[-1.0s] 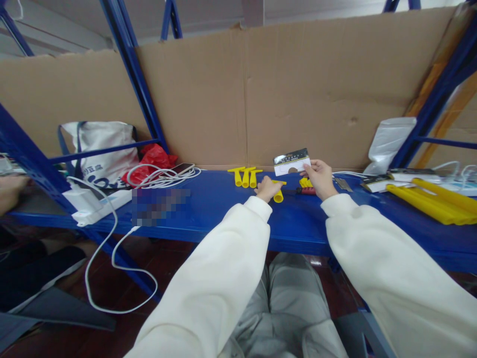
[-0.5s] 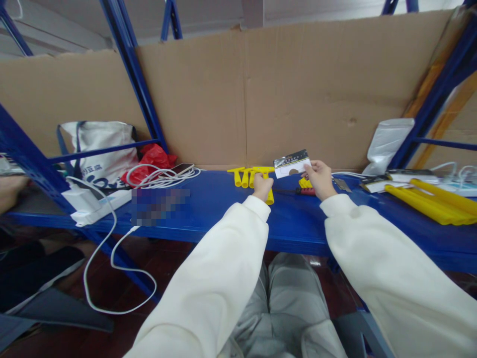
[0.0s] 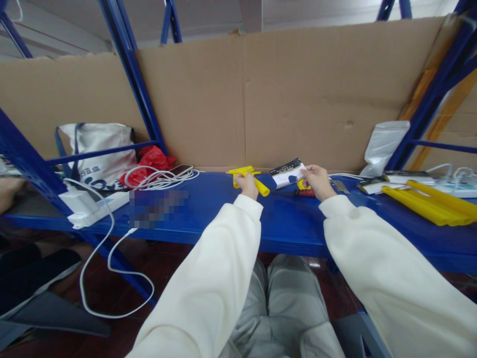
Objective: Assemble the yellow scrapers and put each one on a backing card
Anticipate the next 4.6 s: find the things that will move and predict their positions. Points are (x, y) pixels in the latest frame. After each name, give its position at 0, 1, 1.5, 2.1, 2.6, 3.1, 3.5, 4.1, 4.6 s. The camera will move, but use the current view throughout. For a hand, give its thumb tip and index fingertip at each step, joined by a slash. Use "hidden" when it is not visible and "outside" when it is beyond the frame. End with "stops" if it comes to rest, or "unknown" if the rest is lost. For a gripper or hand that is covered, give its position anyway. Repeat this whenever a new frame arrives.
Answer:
black and white backing card: (288, 173) (275, 179) (284, 174) (277, 174) (283, 171) (287, 171) (279, 175) stops
assembled yellow scraper: (256, 184) (266, 180) (269, 179) (287, 189) (296, 196) (301, 195) (294, 194) stops
left hand: (249, 172)/(241, 172) (259, 168)/(254, 171) (262, 173)/(259, 172) (270, 170)/(266, 169) (272, 159)/(275, 163) (276, 166)/(275, 168) (271, 176)/(267, 168) stops
right hand: (296, 168)/(301, 171) (283, 174)/(288, 177) (287, 167)/(294, 173) (286, 169)/(293, 173) (291, 166)/(298, 170) (298, 165)/(305, 169) (288, 177)/(293, 172) (282, 187)/(277, 185) (284, 188)/(277, 181)

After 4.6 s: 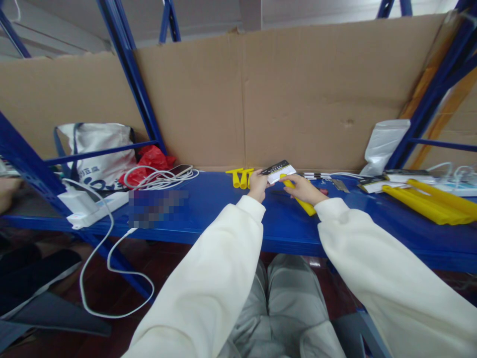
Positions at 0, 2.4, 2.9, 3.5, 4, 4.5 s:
black and white backing card: (279, 172) hidden (396, 173) stops
assembled yellow scraper: (294, 191) hidden (415, 185) (423, 190) stops
yellow scraper handle: (249, 178) (249, 178) (249, 178) (250, 176) (252, 176) (276, 183)
left hand: (269, 177)/(267, 167) (269, 175)/(266, 169) (269, 177)/(267, 170) (261, 183)/(259, 175) (258, 187)/(259, 182) (272, 188)/(273, 189)

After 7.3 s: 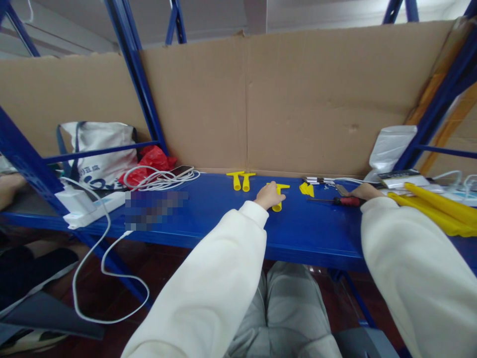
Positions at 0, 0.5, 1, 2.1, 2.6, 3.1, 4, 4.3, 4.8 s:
yellow scraper handle: (278, 196) (278, 196) (276, 195) (281, 185) (281, 188) (282, 189) (285, 192) stops
metal scraper blade: hidden hidden (349, 177) (292, 175) (289, 181) (287, 181) (292, 186) stops
left hand: (283, 196)/(277, 190) (282, 196)/(276, 189) (281, 195)/(276, 188) (277, 194)/(276, 189) (276, 195)/(279, 183) (280, 193)/(289, 184) (284, 195)/(291, 187) stops

